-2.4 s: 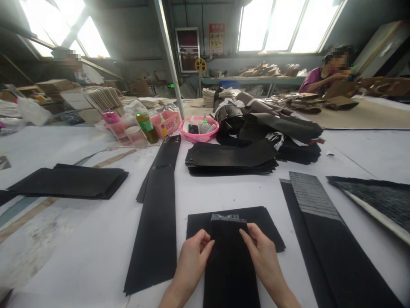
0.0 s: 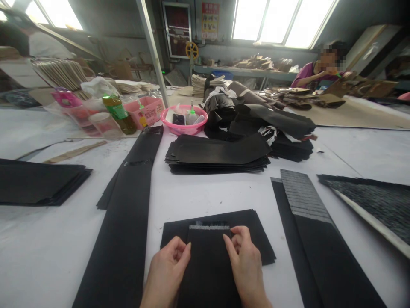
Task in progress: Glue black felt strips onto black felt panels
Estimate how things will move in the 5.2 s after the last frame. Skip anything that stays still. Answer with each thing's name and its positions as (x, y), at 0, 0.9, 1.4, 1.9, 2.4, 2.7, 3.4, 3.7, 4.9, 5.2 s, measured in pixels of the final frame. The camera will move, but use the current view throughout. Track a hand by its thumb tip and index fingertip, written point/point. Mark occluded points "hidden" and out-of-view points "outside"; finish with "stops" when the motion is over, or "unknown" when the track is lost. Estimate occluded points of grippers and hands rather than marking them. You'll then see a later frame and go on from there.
long black felt strip: (209, 268) (209, 263) (209, 261) (208, 264) (209, 272) (210, 278) (210, 282) (209, 281) (209, 290) (210, 290)
left hand: (191, 243)/(185, 261) (192, 243)/(185, 261) (191, 244)/(185, 260) (189, 243)/(185, 259) (189, 243)/(184, 258) (189, 243)/(185, 257) (188, 240)/(186, 254) (188, 239)/(186, 253) (194, 246)/(207, 230) (196, 242)/(207, 232)
right hand: (228, 234)/(232, 234) (227, 233)/(232, 234) (226, 232)/(232, 233) (226, 232)/(232, 232) (226, 233)/(231, 232) (227, 234)/(230, 233) (226, 234)/(231, 232) (226, 234)/(231, 232) (228, 239)/(217, 232) (226, 230)/(223, 225)

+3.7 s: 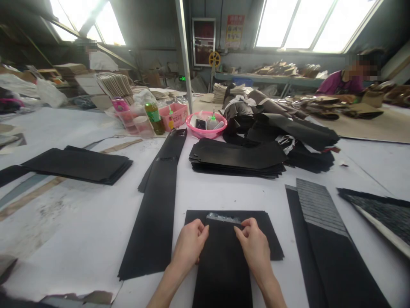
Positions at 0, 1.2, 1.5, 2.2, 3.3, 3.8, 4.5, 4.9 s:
long black felt strip: (223, 262) (223, 268) stops
left hand: (207, 225)/(204, 236) (211, 232)/(223, 221) (213, 229)/(223, 223) (215, 222)/(220, 222) (219, 223)/(224, 218) (220, 225)/(223, 222) (219, 225)/(227, 219) (220, 227)/(229, 219)
right hand: (239, 227)/(244, 227) (241, 231)/(231, 225) (239, 223)/(237, 219) (231, 218)/(229, 218) (230, 220)/(226, 221) (231, 223)/(226, 221) (235, 224)/(231, 224) (239, 224)/(233, 223)

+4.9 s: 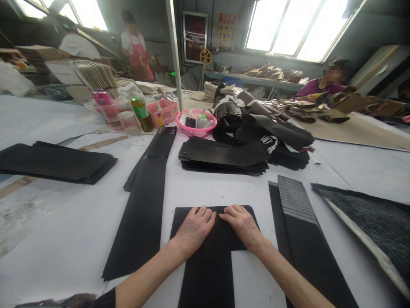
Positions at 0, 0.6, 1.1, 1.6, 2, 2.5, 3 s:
left hand: (208, 221)/(216, 214) (208, 222)/(219, 213) (205, 219)/(210, 216) (199, 217)/(204, 213) (192, 219)/(201, 213) (198, 220)/(204, 214) (192, 221)/(200, 214)
right hand: (225, 218)/(220, 218) (233, 220)/(225, 218) (215, 219)/(211, 214) (217, 220)/(206, 213) (218, 220)/(206, 213) (217, 220)/(206, 214) (228, 220)/(217, 215)

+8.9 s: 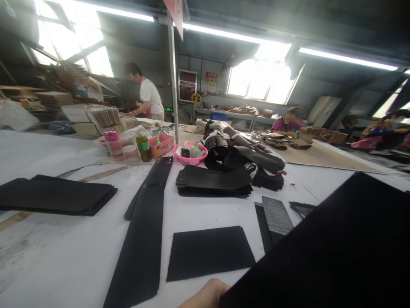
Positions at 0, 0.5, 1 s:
long black felt strip: (333, 257) (224, 197) (215, 178)
left hand: outside (183, 189)/(179, 187) (170, 182)/(168, 182)

